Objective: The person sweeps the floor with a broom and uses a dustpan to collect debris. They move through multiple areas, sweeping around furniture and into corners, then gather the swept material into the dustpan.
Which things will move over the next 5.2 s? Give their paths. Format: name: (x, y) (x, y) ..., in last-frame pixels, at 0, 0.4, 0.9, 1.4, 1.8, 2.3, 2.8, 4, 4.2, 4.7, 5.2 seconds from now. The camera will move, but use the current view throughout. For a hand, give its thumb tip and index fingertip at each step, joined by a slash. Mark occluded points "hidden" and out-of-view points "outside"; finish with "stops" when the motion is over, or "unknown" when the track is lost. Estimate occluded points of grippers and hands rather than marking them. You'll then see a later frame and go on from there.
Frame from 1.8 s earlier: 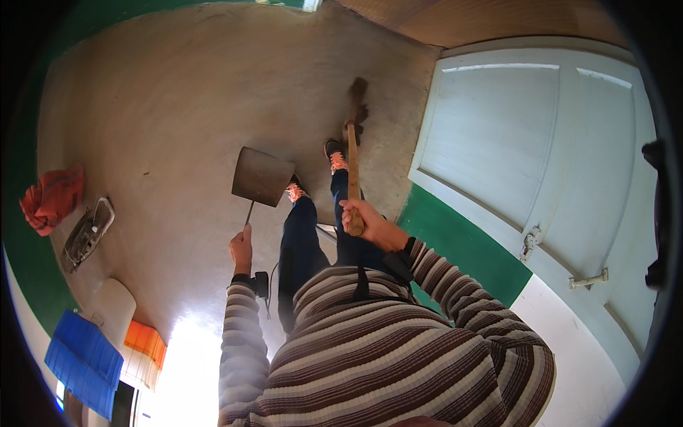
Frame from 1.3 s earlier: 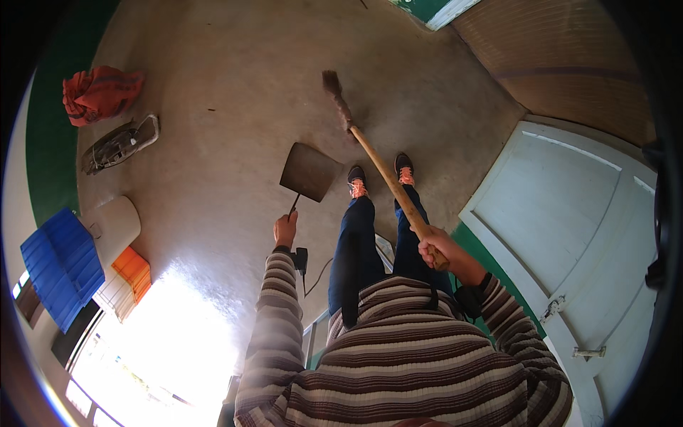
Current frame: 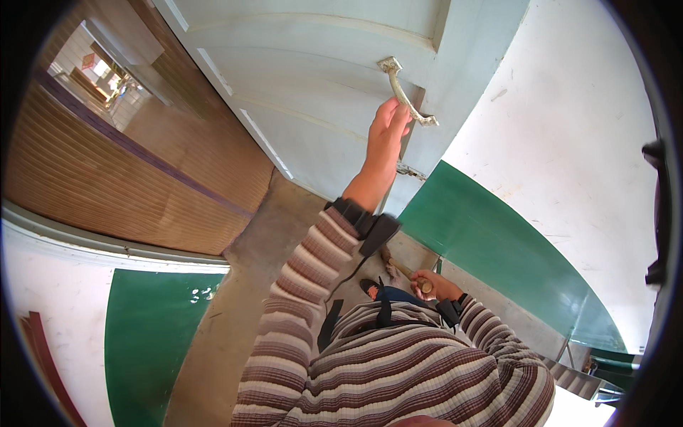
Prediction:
broom with wooden handle: (398, 266) (401, 275) (388, 322) (351, 297) (330, 275) (330, 232) (311, 204) (385, 286) (406, 284) (398, 327) (352, 327)
pale blue panelled door: (331, 85) (330, 92) (254, 180) (175, 236) (160, 234) (170, 213) (174, 214) (193, 172) (192, 165) (190, 168) (182, 174)
left hand: (404, 109)/(404, 101) (400, 98)/(410, 110) (246, 221)/(266, 213) (191, 307)/(173, 295) (161, 312)/(155, 314) (156, 314)/(161, 315) (171, 319)/(161, 317) (201, 291)/(194, 295) (200, 286)/(191, 287) (199, 306)/(194, 305) (189, 310)/(180, 296)
right hand: (417, 277)/(416, 281) (430, 293)/(429, 293) (418, 347)/(415, 344) (391, 332)/(391, 337) (374, 311)/(376, 310) (363, 275)/(362, 273) (350, 240)/(346, 237) (372, 337)/(374, 333) (379, 333)/(385, 328) (374, 372)/(375, 370) (330, 389)/(341, 378)

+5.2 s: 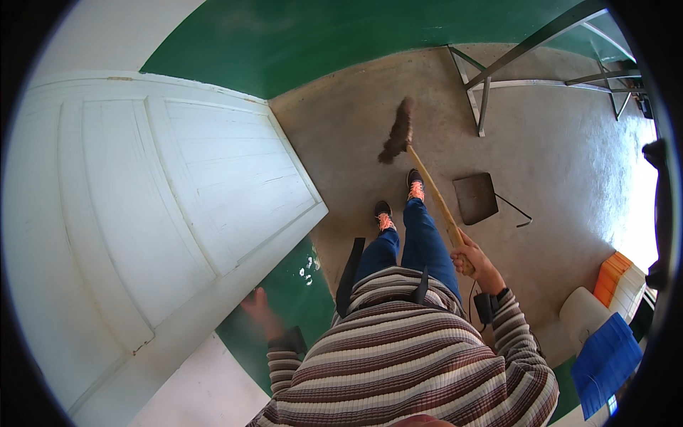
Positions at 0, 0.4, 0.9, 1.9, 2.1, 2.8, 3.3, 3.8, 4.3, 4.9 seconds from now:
broom with wooden handle: (416, 161) (399, 177) (516, 197) (520, 174) (513, 179) (470, 244) (381, 292) (432, 286) (528, 275) (523, 273)
long-handled metal dustpan: (476, 197) (476, 197) (476, 197) (476, 197) (476, 197) (476, 197) (476, 197) (476, 197) (476, 197) (507, 198)
pale blue panelled door: (160, 203) (165, 189) (175, 157) outside outside (383, 69) stops
left hand: (259, 292)/(245, 288) (266, 287)/(257, 280) (319, 253)/(313, 245) outside outside (398, 22)/(395, 15) (480, 145)/(479, 138) (488, 179)/(488, 172) (508, 187)/(517, 193) (523, 204)/(527, 192)
right hand: (453, 250)/(456, 227) (445, 233)/(443, 217) (510, 260)/(510, 245) (505, 252)/(508, 237) (486, 255)/(493, 241) (393, 278)/(409, 277) (350, 280)/(347, 282) (440, 255)/(442, 255) (488, 274)/(487, 269) (490, 265)/(488, 260)

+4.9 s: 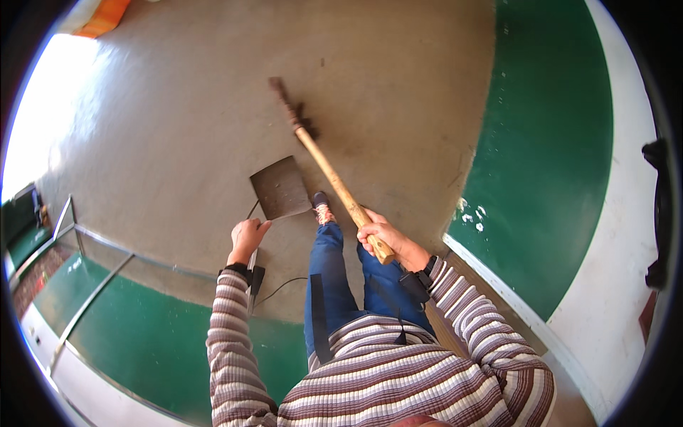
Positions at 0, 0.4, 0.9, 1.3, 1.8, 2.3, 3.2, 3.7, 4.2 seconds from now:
broom with wooden handle: (308, 143) (409, 127) (488, 126) (411, 78) (291, 60) (255, 52) (296, 134) (273, 131) (323, 126)
long-handled metal dustpan: (280, 189) (295, 163) (330, 146) (326, 140) (282, 148) (262, 166) (263, 169) (265, 172) (272, 165)
left hand: (269, 224)/(259, 231) (283, 206)/(276, 220) (294, 185)/(289, 204) (291, 191)/(291, 208) (276, 198)/(280, 213) (260, 205)/(265, 219) (256, 190)/(260, 200) (259, 198)/(264, 208) (265, 194)/(269, 208)
right hand: (359, 237)/(354, 215) (427, 238)/(429, 211) (472, 158)/(477, 143) (384, 146)/(388, 144) (355, 134)/(349, 118) (315, 104)/(307, 77) (384, 211)/(371, 175) (366, 200)/(351, 166) (407, 223)/(397, 193)

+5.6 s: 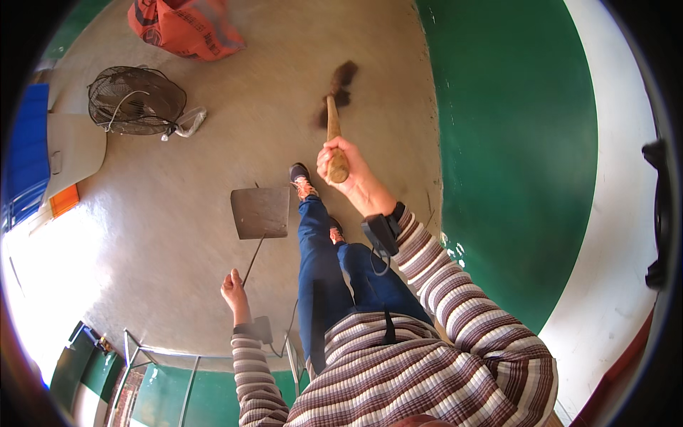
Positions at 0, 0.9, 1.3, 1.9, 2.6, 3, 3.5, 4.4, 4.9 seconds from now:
broom with wooden handle: (332, 110) (368, 34) outside outside outside outside outside outside outside
long-handled metal dustpan: (260, 212) (259, 89) (275, 30) outside outside outside outside outside outside
left hand: (234, 268)/(239, 283) (233, 141)/(233, 161) (245, 64)/(243, 81) outside/(251, 0) outside outside outside outside outside
right hand: (333, 143)/(329, 146) (364, 39)/(358, 47) outside (412, 14)/(403, 23) outside outside outside outside outside

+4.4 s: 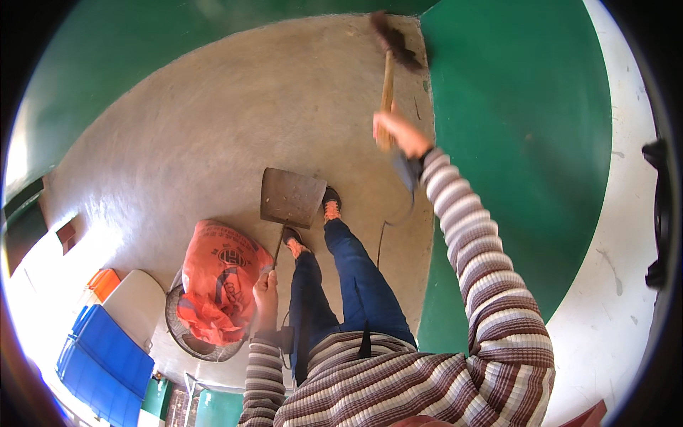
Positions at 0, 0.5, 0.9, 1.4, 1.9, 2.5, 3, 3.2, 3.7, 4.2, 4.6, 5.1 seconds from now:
broom with wooden handle: (388, 66) (333, 184) (341, 176) (238, 124) (229, 110) (267, 224) (306, 217) (314, 210) (305, 246) (294, 230) (315, 81) (304, 24)
long-handled metal dustpan: (291, 197) (270, 210) (249, 228) (248, 230) (270, 234) (300, 270) (294, 274) (290, 269) (286, 261) (280, 261) (253, 224) (195, 190)
left hand: (272, 271)/(274, 283) (267, 272)/(267, 281) (262, 279)/(262, 286) (264, 284)/(266, 294) (293, 298)/(301, 306) (322, 310)/(329, 313) (315, 303)/(322, 306) (311, 297)/(315, 300) (301, 284)/(303, 286) (290, 285)/(296, 290) (253, 281)/(264, 290) (204, 264)/(216, 274)
right hand: (379, 128)/(380, 107) (399, 290)/(401, 254) (349, 264)/(367, 235) (324, 200)/(315, 157) (303, 160)/(290, 128) (388, 240)/(355, 215) (419, 196)/(382, 194) (450, 224)/(415, 202) (397, 291)/(381, 260) (425, 285)/(406, 247) (407, 146)/(398, 123) (297, 40)/(305, 40)

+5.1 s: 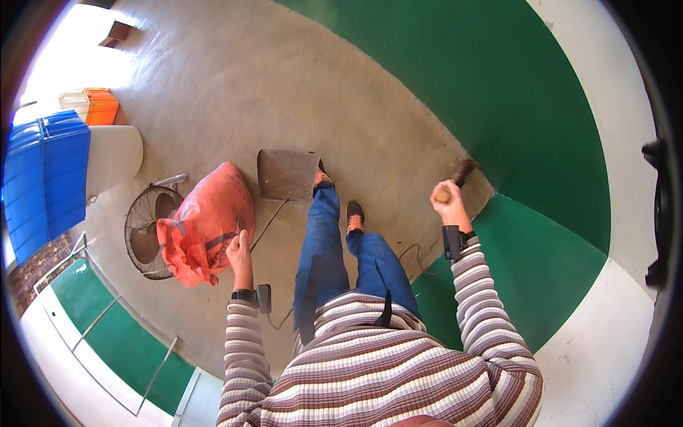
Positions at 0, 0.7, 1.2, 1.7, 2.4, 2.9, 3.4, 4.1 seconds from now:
broom with wooden handle: (458, 178) (290, 41) (277, 7) (236, 7) (221, 31) (190, 19) (161, 76) (231, 66)
long-handled metal dustpan: (287, 176) (253, 131) (242, 121) (238, 91) (230, 88) (225, 111) (227, 133) (226, 139)
left hand: (243, 231)/(246, 246) (234, 185)/(237, 200) (228, 168)/(234, 182) (226, 144)/(232, 155) (236, 128)/(243, 137) (244, 144)/(253, 152) (253, 161)/(266, 165) (251, 165)/(263, 173)
right hand: (445, 181)/(447, 186) (264, 70)/(274, 69) (309, 31)/(322, 26) (279, 7)/(282, 5) (278, 31)/(267, 25) (235, 2)/outside (190, 79)/(185, 73) outside/(276, 0)

